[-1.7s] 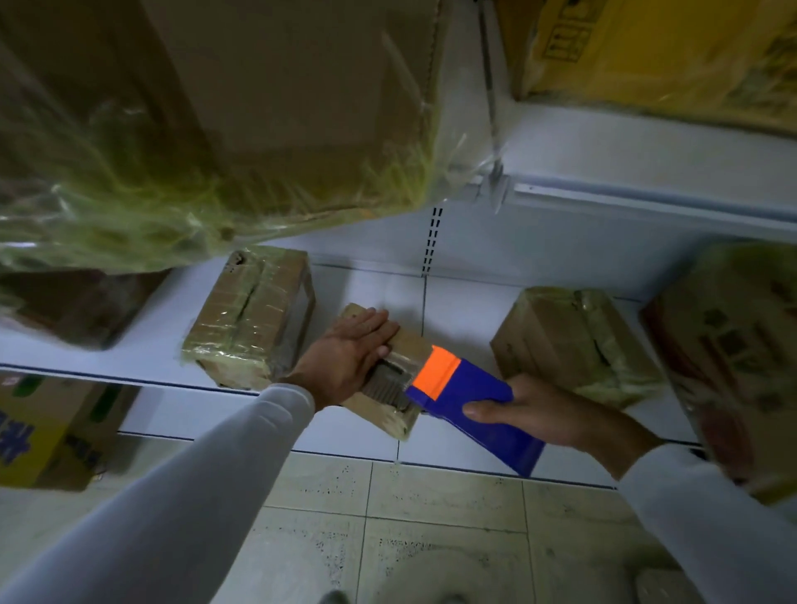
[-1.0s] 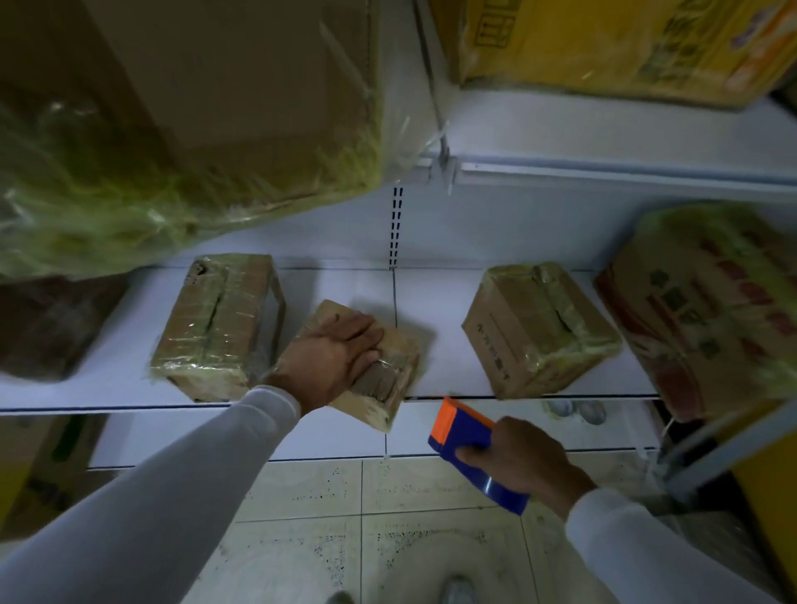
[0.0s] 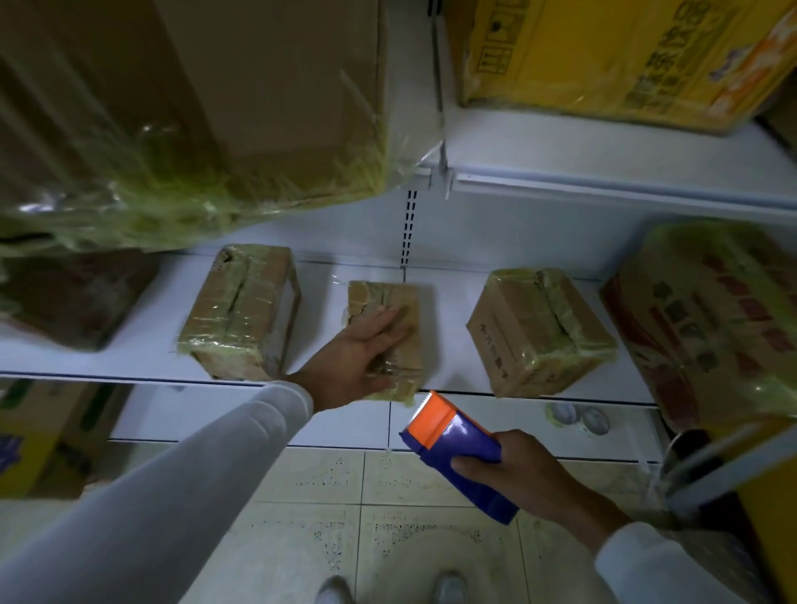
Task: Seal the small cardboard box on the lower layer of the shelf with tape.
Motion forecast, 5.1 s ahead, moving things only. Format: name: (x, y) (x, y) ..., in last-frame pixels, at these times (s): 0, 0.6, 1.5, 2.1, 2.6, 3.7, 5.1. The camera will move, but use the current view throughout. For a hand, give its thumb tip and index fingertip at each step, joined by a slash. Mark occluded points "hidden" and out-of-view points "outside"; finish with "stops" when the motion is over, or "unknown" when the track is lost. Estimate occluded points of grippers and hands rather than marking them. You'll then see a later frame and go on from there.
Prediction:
blue and orange tape dispenser: (458, 455) (425, 459) (419, 456) (416, 457) (448, 404) (434, 382) (466, 411)
left hand: (392, 379)/(409, 320) (373, 426)/(393, 417) (372, 429)/(390, 429) (373, 431)/(384, 435) (318, 368)/(330, 381) (322, 370)/(322, 375) (375, 380)/(373, 318)
right hand: (449, 463)/(472, 473) (423, 481)/(437, 469) (422, 479)/(431, 457) (423, 482)/(428, 458) (447, 415)/(469, 421) (420, 389)/(464, 378) (452, 415)/(476, 421)

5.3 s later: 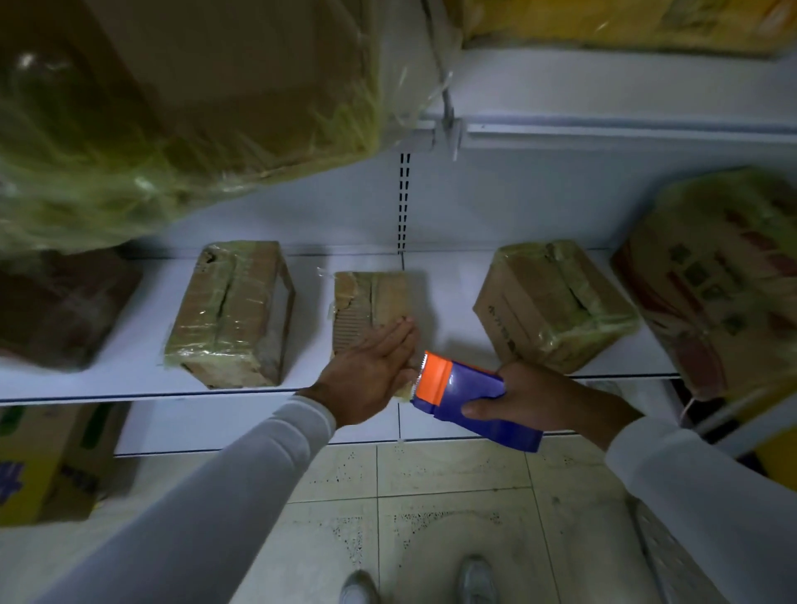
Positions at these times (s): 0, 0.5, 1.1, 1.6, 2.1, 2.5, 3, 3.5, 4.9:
blue and orange tape dispenser: (476, 400) (504, 400) (484, 410) (503, 413) (512, 418) (502, 440) (453, 451) (430, 450) (482, 363)
small flat cardboard box: (372, 330) (373, 332) (368, 329) (375, 337) (376, 326) (395, 325) stops
left hand: (414, 369)/(416, 324) (405, 373)/(415, 329) (423, 365)/(384, 306) (334, 371)/(377, 332) (417, 372)/(413, 325) (380, 366)/(405, 321) (391, 417)/(412, 404) (360, 417)/(371, 428) (374, 353)/(372, 330)
right hand: (461, 409)/(499, 411) (489, 410)/(513, 407) (467, 403)/(501, 417) (491, 412)/(524, 423) (502, 421)/(534, 429) (497, 453)/(524, 455) (452, 474)/(468, 451) (429, 475)/(439, 444) (467, 374)/(497, 366)

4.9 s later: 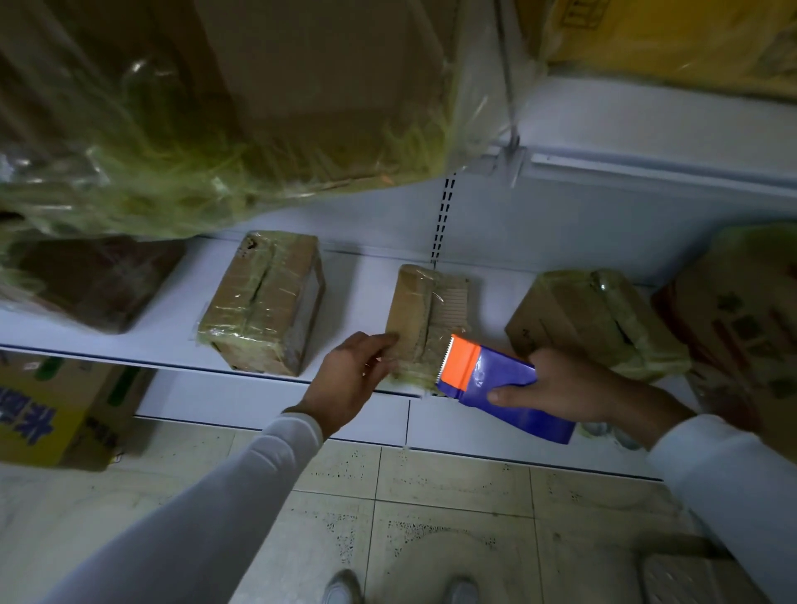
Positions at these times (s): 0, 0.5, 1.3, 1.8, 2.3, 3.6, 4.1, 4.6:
blue and orange tape dispenser: (503, 387) (494, 393) (453, 418) (488, 430) (499, 440) (307, 420) (46, 415) (53, 313)
small flat cardboard box: (427, 326) (426, 325) (390, 336) (388, 342) (387, 340) (383, 333) stops
left hand: (395, 360)/(397, 336) (408, 380)/(413, 308) (384, 392)/(396, 342) (406, 404)/(401, 339) (438, 394)/(402, 333) (149, 502)/(109, 389) outside outside
right hand: (486, 396)/(518, 393) (481, 401)/(506, 395) (444, 429)/(471, 433) (469, 432)/(509, 439) (480, 433)/(514, 449) (263, 433)/(340, 415) outside/(94, 426) (5, 322)/(90, 320)

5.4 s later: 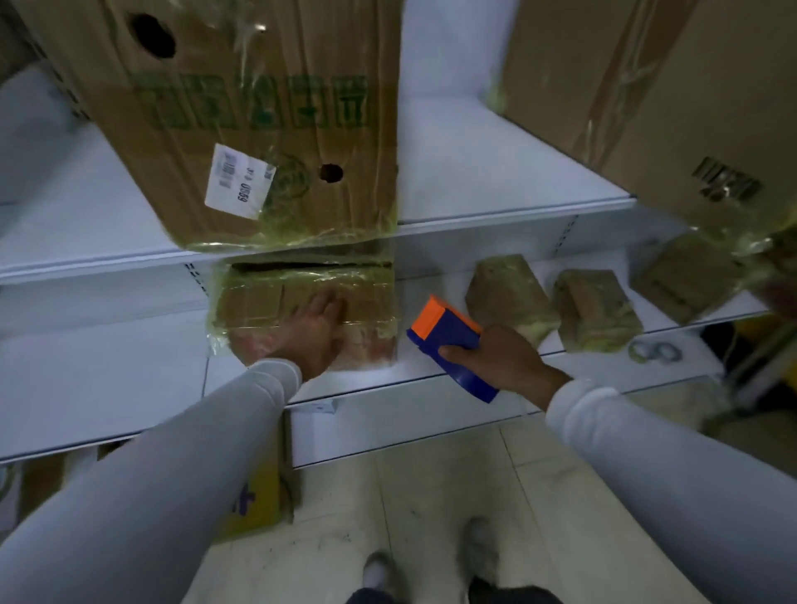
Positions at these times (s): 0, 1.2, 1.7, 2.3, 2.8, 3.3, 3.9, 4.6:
blue and orange tape dispenser: (453, 346) (510, 349) (507, 340) (426, 351) (365, 369) (399, 312) (394, 279) (387, 300)
medium taped cardboard box with red print: (305, 314) (367, 332) stops
left hand: (340, 336)/(343, 292) (398, 365)/(399, 320) (386, 331)/(368, 296) (356, 337)/(369, 317) (304, 360)/(311, 373) (235, 329)/(244, 336) (243, 313)/(248, 326) (277, 332)/(277, 339)
right hand: (442, 347)/(471, 364) (504, 350)/(520, 366) (500, 343)/(520, 360) (424, 364)/(438, 365) (361, 387)/(364, 363) (394, 320)/(407, 324) (392, 287)/(375, 269) (377, 310)/(388, 305)

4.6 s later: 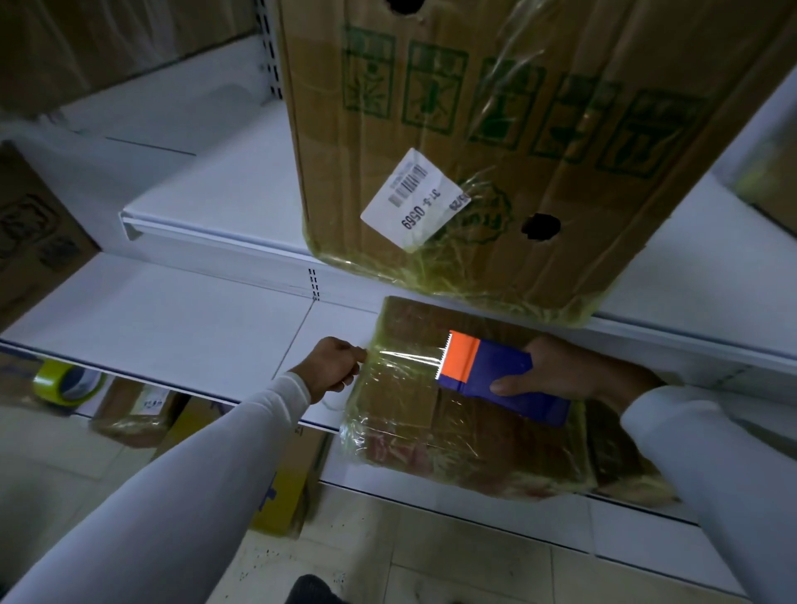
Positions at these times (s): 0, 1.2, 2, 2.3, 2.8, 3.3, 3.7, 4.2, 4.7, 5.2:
blue and orange tape dispenser: (501, 377) (467, 383) (569, 424) (566, 431) (629, 462) (552, 495) (566, 502) (670, 554) (638, 578) (520, 539)
medium taped cardboard box with red print: (467, 399) (443, 401) (388, 398) (387, 394) (380, 390) (381, 390) (382, 390) (459, 388) (480, 391) (475, 393)
left hand: (363, 357)/(361, 367) (386, 363)/(394, 330) (335, 358)/(337, 328) (381, 355)/(371, 321) (483, 386)/(477, 350) (500, 402)/(476, 348) (506, 398)/(478, 339) (510, 453)/(537, 392) (497, 458)/(527, 421) (453, 470)/(473, 480)
right hand: (486, 387)/(498, 382) (451, 391)/(484, 391) (551, 434)/(576, 441) (554, 438)/(576, 446) (623, 462)/(620, 465) (523, 486)/(561, 489) (543, 492)/(594, 513) (652, 552)/(666, 572) (632, 588)/(629, 589) (508, 548)/(522, 546)

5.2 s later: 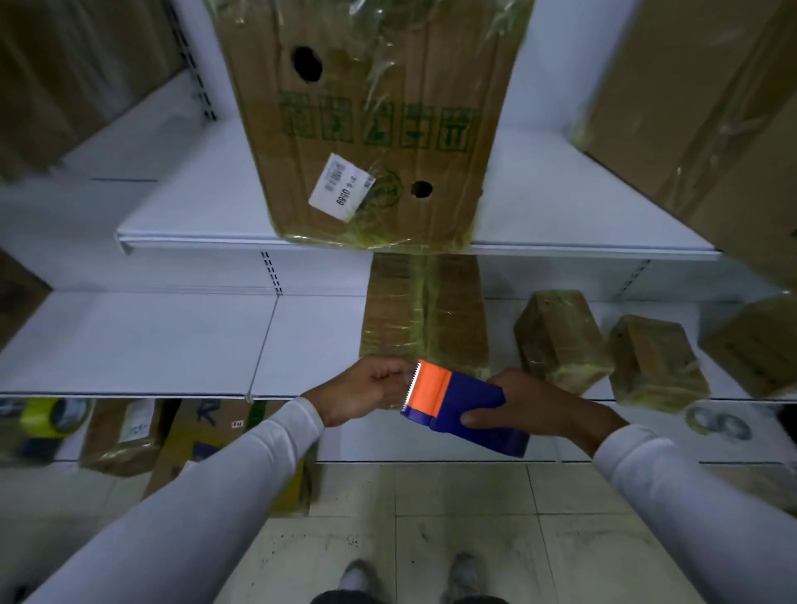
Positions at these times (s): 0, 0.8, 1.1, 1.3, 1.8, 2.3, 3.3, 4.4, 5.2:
blue and orange tape dispenser: (463, 407) (478, 374) (480, 373) (475, 368) (477, 370) (475, 372) (532, 377) (548, 393) (551, 392)
left hand: (413, 379)/(428, 382) (328, 353)/(337, 360) (334, 363)/(347, 367) (345, 365)/(355, 368) (363, 368)/(359, 365) (401, 377)/(399, 328) (467, 372)/(467, 330) (494, 362)/(474, 318) (334, 347)/(362, 315)
right hand: (457, 416)/(465, 411) (468, 381)/(493, 383) (468, 381)/(498, 379) (459, 373)/(482, 375) (458, 373)/(488, 368) (456, 375)/(480, 370) (521, 388)/(518, 369) (532, 390)/(565, 398) (541, 398)/(560, 407)

